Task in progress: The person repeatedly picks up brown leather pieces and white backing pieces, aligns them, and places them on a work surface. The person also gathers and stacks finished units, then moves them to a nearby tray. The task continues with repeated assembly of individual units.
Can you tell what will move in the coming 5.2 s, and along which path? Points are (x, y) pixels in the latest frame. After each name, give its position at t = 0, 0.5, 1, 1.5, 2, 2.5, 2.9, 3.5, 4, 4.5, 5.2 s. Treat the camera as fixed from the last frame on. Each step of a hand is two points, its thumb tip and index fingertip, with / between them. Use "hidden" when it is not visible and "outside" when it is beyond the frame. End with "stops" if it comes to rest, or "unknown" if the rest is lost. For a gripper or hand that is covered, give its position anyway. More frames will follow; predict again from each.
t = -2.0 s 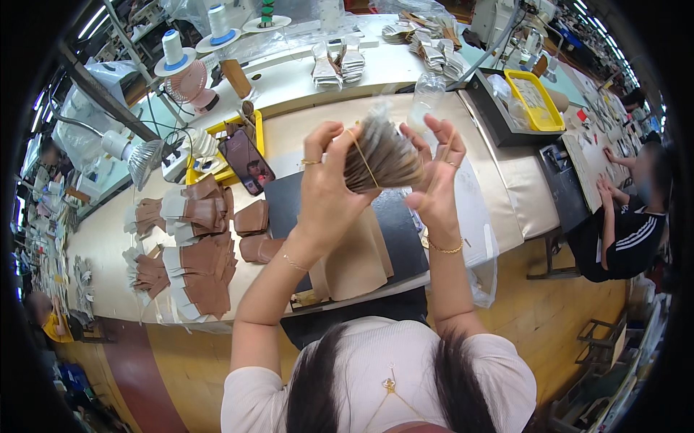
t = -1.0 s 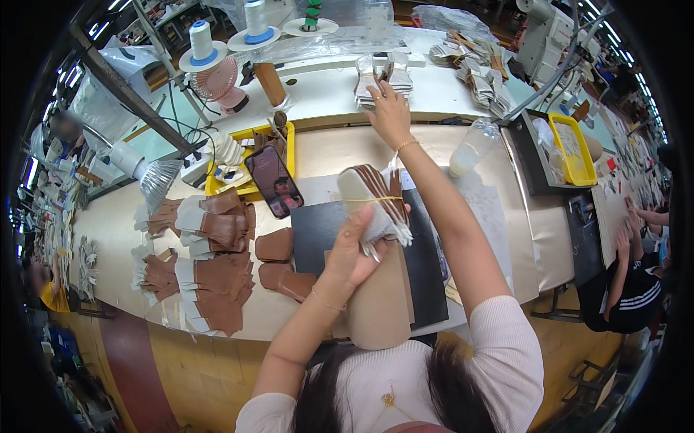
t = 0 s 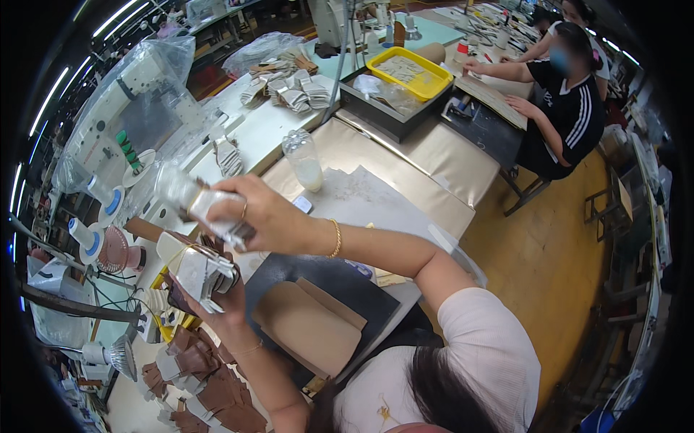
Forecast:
short banded bundle of brown and white pieces: (198, 271) (179, 299) (182, 310) (185, 362) (189, 389) (188, 385) (195, 390) (208, 432) (212, 393) (243, 338) (228, 359)
long banded bundle of white and brown pieces: (201, 206) (198, 258) (211, 277) (205, 326) (202, 348) (207, 350) (210, 353) (200, 398) (210, 364) (245, 310) (244, 336)
yellow rubber band: hidden hidden hidden hidden hidden hidden hidden (267, 209) (227, 261) (269, 280) hidden
left hand: (180, 279)/(191, 249) (187, 315)/(195, 285) (196, 326)/(199, 298) (203, 358)/(205, 321) (183, 373)/(193, 327) (187, 377)/(196, 334) (199, 368)/(207, 331) (201, 409)/(194, 379) (200, 382)/(211, 336) (233, 336)/(242, 307) (243, 338)/(263, 306)
right hand: (235, 242)/(216, 213) (243, 304)/(220, 296) (254, 317)/(231, 310) (264, 364)/(234, 362) (309, 254)/(294, 228) (368, 213)/(364, 208) (318, 234)/(317, 233) (270, 228)/(275, 223) (223, 262)/(224, 249) (244, 287)/(234, 240) (270, 251)/(246, 215)

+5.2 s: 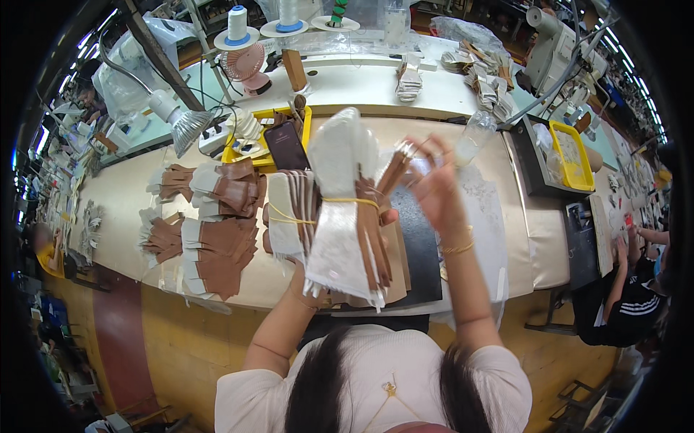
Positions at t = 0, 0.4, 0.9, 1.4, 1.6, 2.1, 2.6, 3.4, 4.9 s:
short banded bundle of brown and white pieces: (291, 214) (320, 214) (381, 232) (378, 192) (386, 217) (374, 180) (333, 170) (356, 194) (421, 195)
long banded bundle of white and brown pieces: (349, 206) (376, 209) (391, 279) (410, 174) (410, 175) (412, 176) (374, 144) (408, 185) (443, 223)
yellow rubber band: hidden hidden (404, 208) (362, 196) (312, 150) (410, 204) (444, 148) (389, 204) (437, 180)
left hand: (325, 209)/(368, 202) (313, 211)/(348, 200) (365, 195)/(392, 211) (355, 174)/(381, 173) (393, 183)/(404, 178) (340, 159)/(376, 160) (294, 173)/(330, 148) (318, 180)/(357, 170) (406, 170)/(426, 177)
right hand: (446, 167)/(430, 130) (413, 208)/(405, 166) (446, 271)/(349, 194) (404, 221)/(363, 209) (347, 173)/(329, 174) (437, 235)/(447, 239) (545, 180)/(542, 167) (555, 229)/(548, 197) (468, 219)/(485, 167)

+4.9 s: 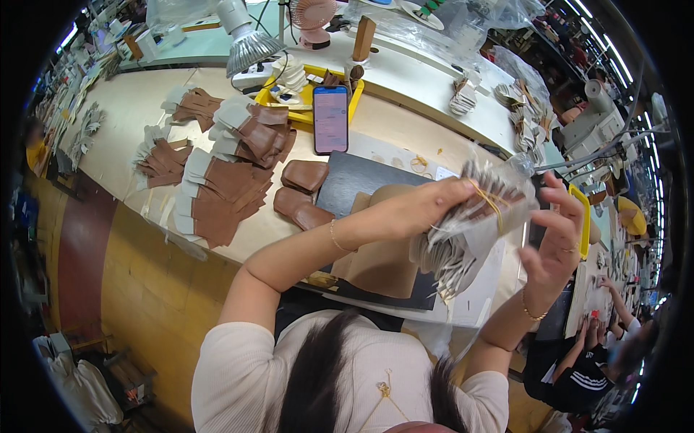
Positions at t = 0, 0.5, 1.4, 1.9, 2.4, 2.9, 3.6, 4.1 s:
short banded bundle of brown and white pieces: (472, 211) (463, 191) (545, 115) (542, 68) (549, 77) (566, 93) (556, 92) (533, 86)
long banded bundle of white and brown pieces: (483, 244) (487, 213) (557, 127) (553, 78) (558, 87) (575, 105) (565, 105) (541, 99)
yellow rubber band: (490, 204) (463, 185) hidden hidden hidden hidden hidden hidden
banded bundle of white and tan pieces: (507, 95) (507, 95) (507, 95) (507, 95) (507, 95) (516, 110) (519, 109) (507, 101)
left hand: (473, 184)/(476, 196) (445, 177)/(454, 178) (407, 226)/(402, 204) (401, 240)/(397, 217) (489, 129)/(493, 115) (515, 104)/(515, 103) (514, 106)/(520, 104) (503, 77)/(501, 76)
right hand: (516, 250)/(541, 211) (486, 233)/(494, 198) (554, 123)/(560, 132) (554, 78)/(558, 79) (559, 87)/(557, 92) (576, 108)/(572, 112) (567, 105)/(563, 111) (544, 99)/(540, 104)

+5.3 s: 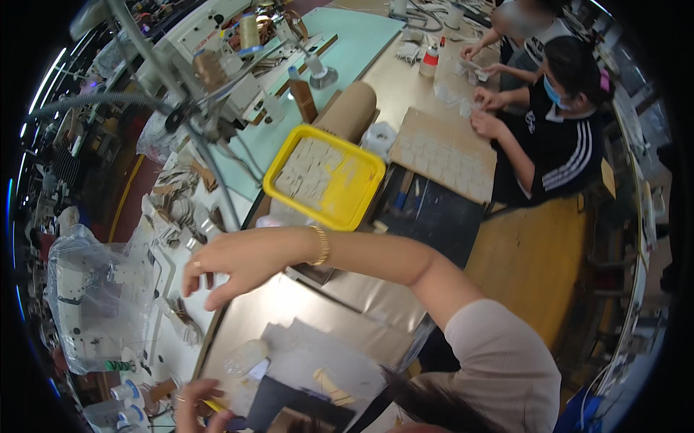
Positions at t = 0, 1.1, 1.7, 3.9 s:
stack of white backing pieces: (409, 50) (409, 50) (411, 30) outside
left hand: (230, 408)/(214, 379) (411, 282)/(374, 265) (392, 288)/(378, 274) outside
right hand: (213, 307)/(191, 288) (473, 208)/(456, 188) (391, 30)/(391, 27) outside

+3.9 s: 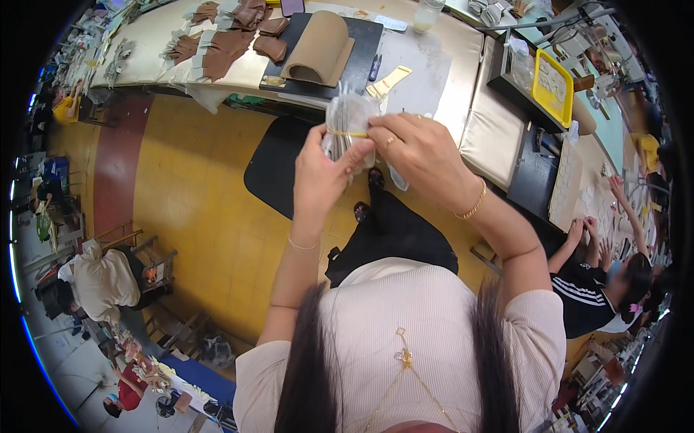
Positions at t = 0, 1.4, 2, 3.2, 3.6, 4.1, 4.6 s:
stack of white backing pieces: (351, 128) (343, 28) (314, 42) (335, 22) (387, 37) (388, 45) (389, 48)
yellow rubber band: (349, 134) (401, 56) (390, 56) stops
left hand: (372, 146)/(342, 138) (345, 17)/(351, 20) (291, 57)/(314, 28) (323, 24)/(326, 33) (289, 6)/outside (290, 9)/outside outside
right hand: (389, 151)/(384, 138) (402, 47)/(407, 43) (305, 52)/(307, 29) (323, 46)/(344, 29) (380, 49)/(403, 45) (379, 56)/(401, 51) (380, 58)/(401, 54)

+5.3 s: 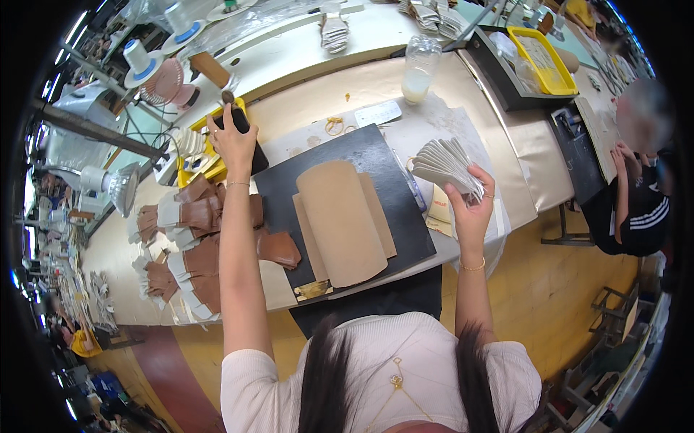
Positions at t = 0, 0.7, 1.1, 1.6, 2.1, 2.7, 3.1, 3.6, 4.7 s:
stack of white backing pieces: (447, 167) (448, 144) (465, 160) (464, 160) stops
smartphone: (245, 141) (274, 124) (269, 117) stops
small stack of brown leather pieces: (278, 248) (278, 248) (278, 248) (278, 248) (278, 248) (263, 247) (254, 242) stops
single white backing piece: hidden hidden hidden hidden hidden hidden (468, 196) (466, 189) (440, 168)
left hand: (251, 125)/(227, 104) (282, 104)/(268, 89) (361, 111)/(362, 83) (301, 198)/(295, 153) (264, 246)/(254, 238) (254, 241)/(245, 240) (239, 226)/(229, 219) (236, 218)/(232, 210) (239, 219)/(235, 218)
right hand: (449, 186)/(467, 168) (459, 157)/(460, 137) (476, 173)/(473, 141) (472, 182)/(463, 169) (473, 175)/(468, 166) (475, 190)/(473, 182) (479, 194)/(473, 186) (481, 196)/(469, 187) (443, 179)/(448, 169)

